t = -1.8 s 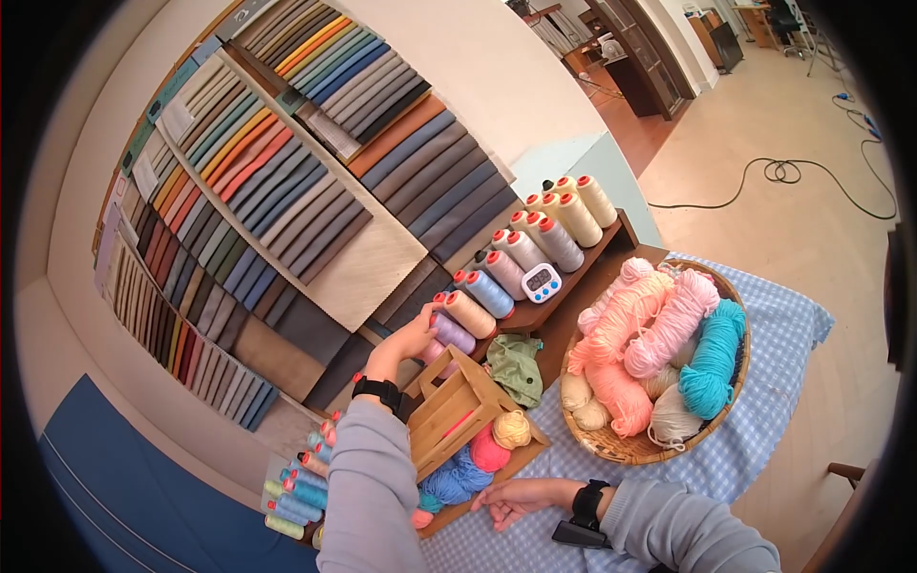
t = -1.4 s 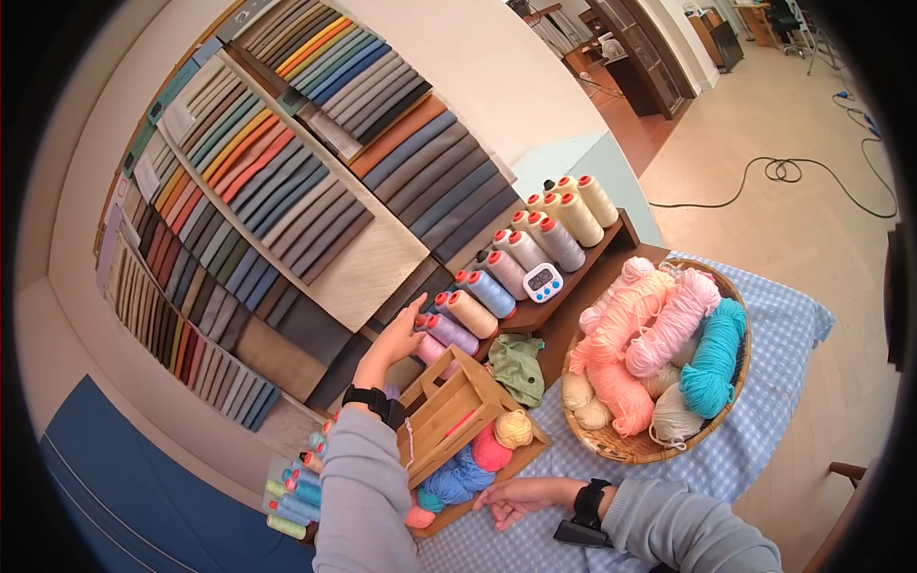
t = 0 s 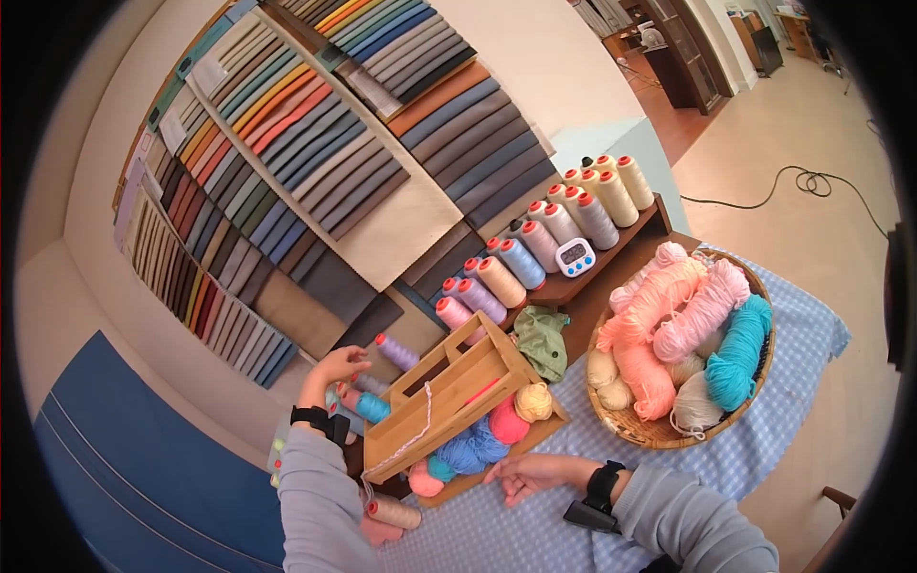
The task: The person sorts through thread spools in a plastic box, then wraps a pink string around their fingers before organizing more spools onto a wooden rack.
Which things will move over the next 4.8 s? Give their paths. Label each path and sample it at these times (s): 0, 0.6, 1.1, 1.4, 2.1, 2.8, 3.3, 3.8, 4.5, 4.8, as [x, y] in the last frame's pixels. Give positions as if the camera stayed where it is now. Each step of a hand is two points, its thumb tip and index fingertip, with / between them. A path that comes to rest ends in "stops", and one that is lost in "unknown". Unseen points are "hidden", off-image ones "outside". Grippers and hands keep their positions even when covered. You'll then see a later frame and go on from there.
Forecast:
turquoise thread spool: [370, 407] [372, 406] [394, 321] [426, 315] [433, 308] stops
lavender thread spool: [398, 352] [398, 352] [398, 352] [398, 352] [398, 352] [408, 351] [427, 333] stops
left hand: [369, 365]/[367, 354] [376, 404]/[362, 395] [392, 312]/[365, 315] [427, 305]/[403, 308] [418, 314]/[410, 293] [401, 345]/[394, 332] [419, 328]/[420, 311] [420, 324]/[420, 298] [370, 358]/[368, 332] [335, 400]/[329, 386]

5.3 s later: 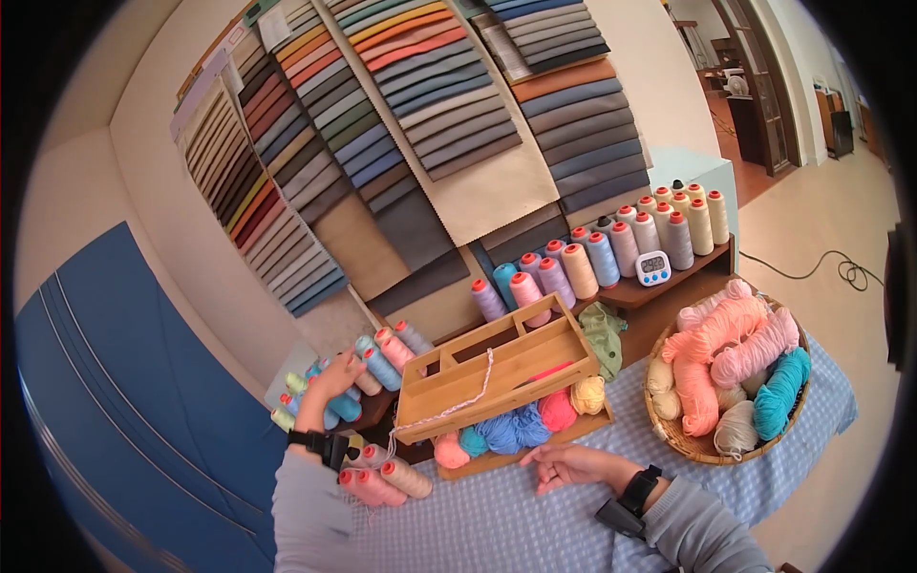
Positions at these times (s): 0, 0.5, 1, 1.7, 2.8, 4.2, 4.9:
cream thread spool: [407, 478] [407, 478] [407, 478] [424, 496] [490, 311] [499, 301] [499, 301]
pink thread spool: [383, 487] [383, 487] [385, 491] [409, 513] hidden [475, 313] [475, 313]
left hand: [365, 368]/[355, 353] [365, 488]/[363, 467] [382, 498]/[382, 469] [399, 507]/[395, 489] [489, 306]/[480, 301] [512, 509]/[536, 504] [490, 487]/[513, 486]
right hand: [538, 455]/[523, 464] [537, 455]/[523, 465] [537, 455]/[522, 463] [538, 454]/[522, 462] [538, 457]/[522, 464] [538, 454]/[521, 463] [467, 483]/[462, 481]

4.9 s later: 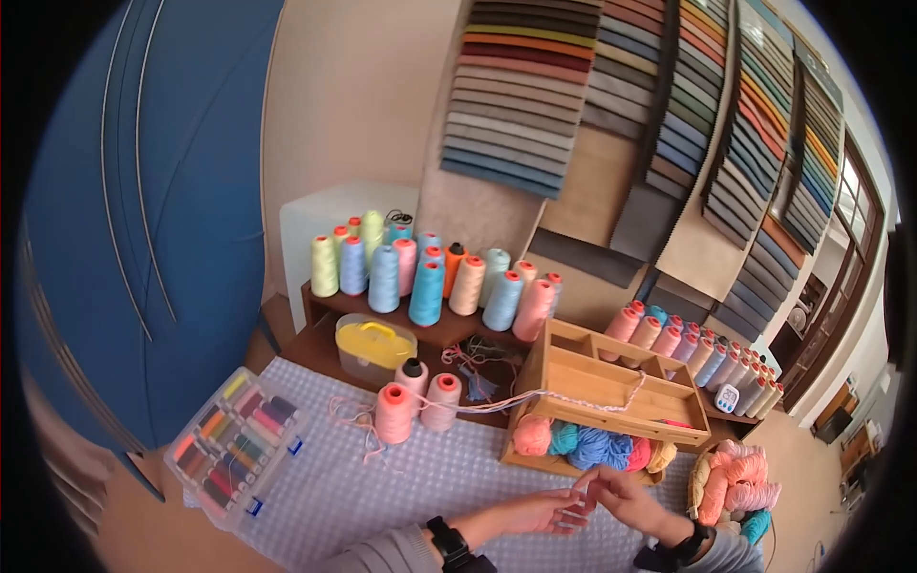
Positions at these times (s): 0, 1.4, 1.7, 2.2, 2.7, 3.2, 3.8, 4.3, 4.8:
pale pink spool with black core: [410, 382] [460, 298] [566, 232] [588, 284] hidden hidden hidden hidden hidden
pale pink spool with red core: [440, 403] [499, 331] [590, 265] [604, 289] [597, 317] stops
right hand: [592, 489]/[580, 484] [526, 290]/[510, 274] [617, 231]/[605, 214] [618, 268]/[621, 264] [609, 301]/[613, 298] [609, 301]/[616, 296] [609, 299]/[605, 295] [608, 295]/[606, 293] [590, 281]/[588, 280]

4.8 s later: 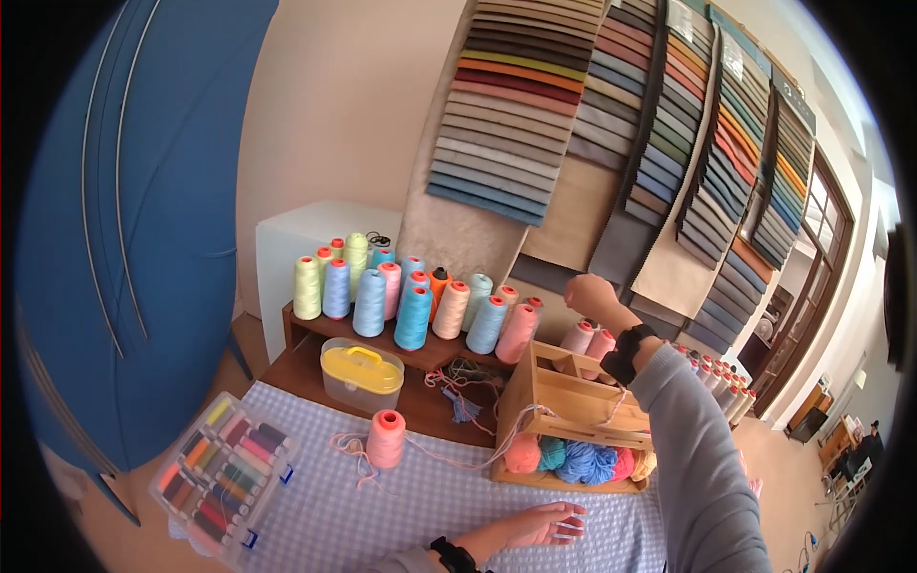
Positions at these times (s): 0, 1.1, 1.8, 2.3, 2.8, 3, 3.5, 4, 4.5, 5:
salmon pink thread spool: [385, 438] [386, 443] [568, 271] [560, 314] [551, 328] [551, 329] [552, 331] hidden hidden hidden
pink thread spool: [517, 332] [517, 332] [517, 332] [517, 332] [517, 332] [517, 332] [517, 332] [525, 340] [553, 340] [554, 331]
right hand: [570, 304]/[568, 303] [412, 440]/[384, 428] [576, 257]/[581, 237] [565, 292]/[567, 287] [556, 319]/[557, 306] [556, 317]/[558, 305] [532, 295]/[540, 286] [521, 327]/[532, 312] [547, 332]/[561, 311] [536, 317]/[548, 286]

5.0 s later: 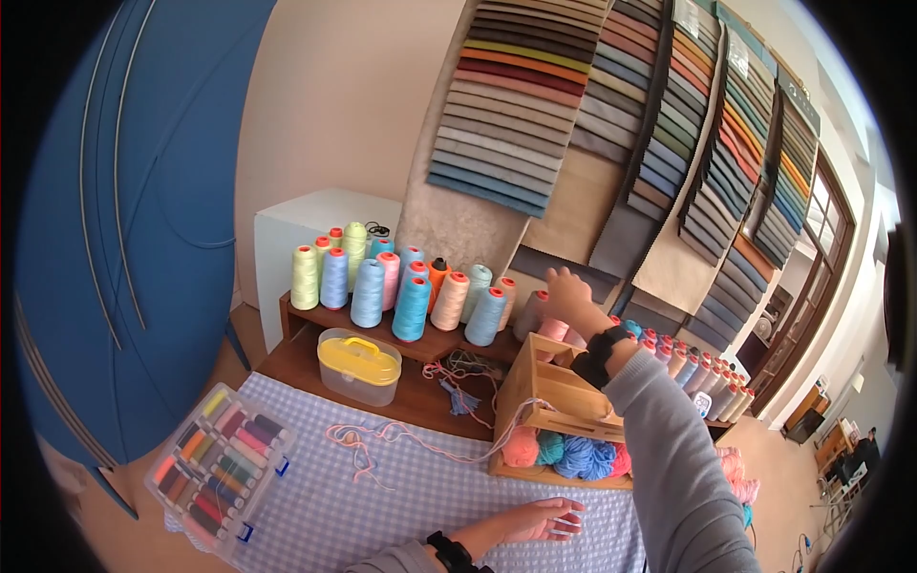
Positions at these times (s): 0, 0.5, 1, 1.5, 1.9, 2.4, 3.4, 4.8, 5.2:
light blue thread spool: [484, 317] [492, 320] [521, 331] [524, 327] stops
peach thread spool: [504, 295] [504, 295] [504, 295] [504, 295] [495, 309] [496, 316] stops
pale mint thread spool: [476, 288] [476, 288] [476, 288] [476, 288] [476, 288] [476, 288] [521, 287] stops
peach thread spool: [450, 301] [450, 301] [450, 301] [450, 301] [450, 301] [450, 301] [450, 301] [448, 303] [479, 302]
right hand: [536, 309]/[549, 278] [497, 317]/[488, 293] [524, 322]/[521, 302] [485, 292]/[480, 272] [505, 287]/[502, 271] [499, 297]/[498, 277] [512, 285]/[523, 279] [454, 290]/[455, 273] [483, 288]/[490, 269]

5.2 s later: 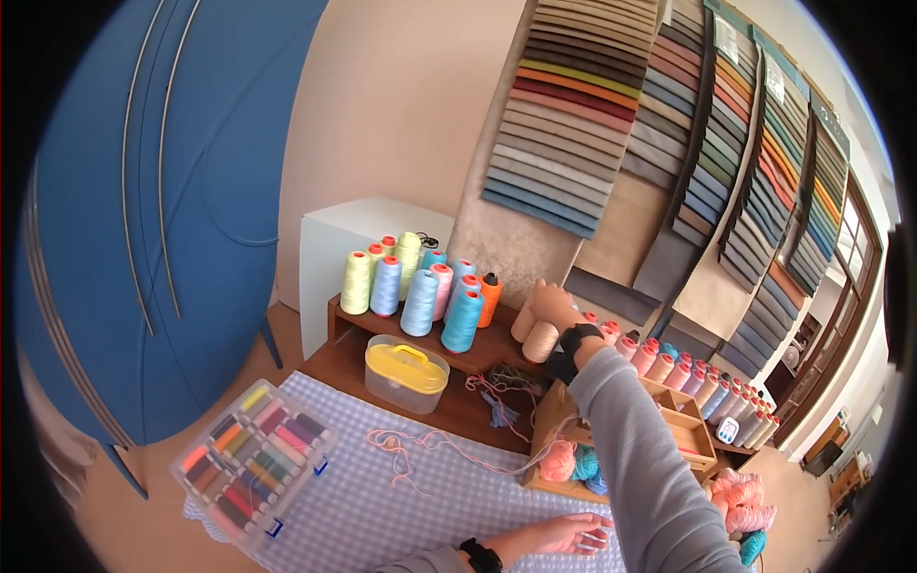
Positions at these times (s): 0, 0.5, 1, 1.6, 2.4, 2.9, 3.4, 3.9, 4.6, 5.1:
peach thread spool: [526, 318] [539, 303] stops
turquoise thread spool: [461, 321] [461, 321] [507, 329] stops
right hand: [530, 305]/[538, 287] [490, 286]/[498, 273] [504, 317]/[509, 293] [515, 347]/[518, 314] [626, 508]/[606, 510] stops

